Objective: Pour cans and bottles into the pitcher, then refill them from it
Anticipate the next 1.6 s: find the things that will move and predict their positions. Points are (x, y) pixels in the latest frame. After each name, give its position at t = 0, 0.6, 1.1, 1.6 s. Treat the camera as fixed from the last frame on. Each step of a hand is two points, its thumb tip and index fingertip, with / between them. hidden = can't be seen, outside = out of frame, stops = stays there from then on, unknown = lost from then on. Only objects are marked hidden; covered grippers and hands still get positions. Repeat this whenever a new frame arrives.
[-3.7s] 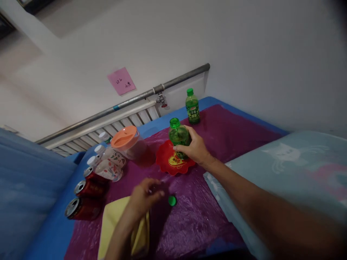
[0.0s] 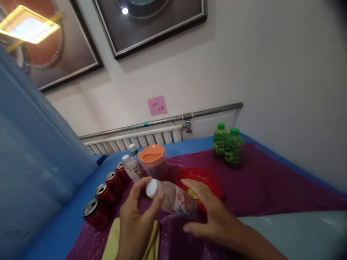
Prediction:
clear bottle with pink and blue label: (173, 199) (202, 187) (205, 183) (206, 181)
white bottle cap: (153, 188) (173, 230) (173, 233) (173, 233)
left hand: (157, 193)/(148, 180) (175, 238)/(174, 224) (144, 162)/(147, 164) (151, 159)/(155, 159)
right hand: (188, 218)/(184, 181) (204, 195)/(200, 172) (201, 190)/(201, 169) (201, 186)/(203, 166)

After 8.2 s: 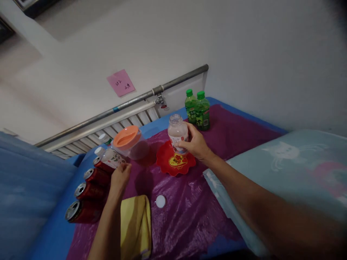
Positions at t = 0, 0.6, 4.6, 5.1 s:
clear bottle with pink and blue label: (178, 134) (169, 147) (203, 123) (203, 123)
white bottle cap: (160, 201) (148, 152) (205, 106) (205, 106)
left hand: (135, 162)/(135, 163) (151, 156)/(147, 149) (119, 185)/(117, 179) (104, 147)/(100, 147)
right hand: (175, 143)/(179, 122) (172, 157)/(167, 135) unknown

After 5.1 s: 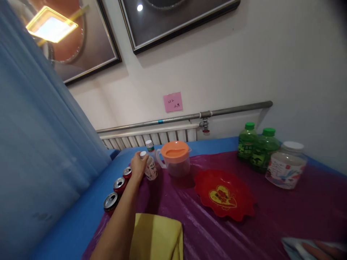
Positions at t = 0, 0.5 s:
clear bottle with leaf-patterned label: (150, 167) (208, 203)
white bottle cap: (143, 155) (185, 179)
left hand: (146, 152)/(142, 151) (192, 184)/(180, 167)

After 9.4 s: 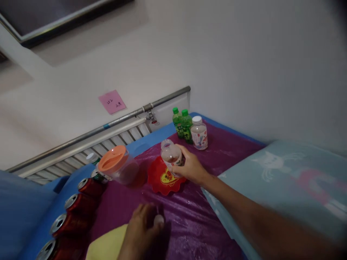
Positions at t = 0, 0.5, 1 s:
clear bottle with leaf-patterned label: (172, 157) (170, 164) (171, 167)
white bottle cap: (159, 220) (149, 167) (163, 160)
left hand: (155, 217)/(154, 205) (153, 172)/(148, 163) (164, 162)/(160, 154)
right hand: (170, 167)/(170, 145) (171, 176)/(167, 153) (174, 179)/(167, 154)

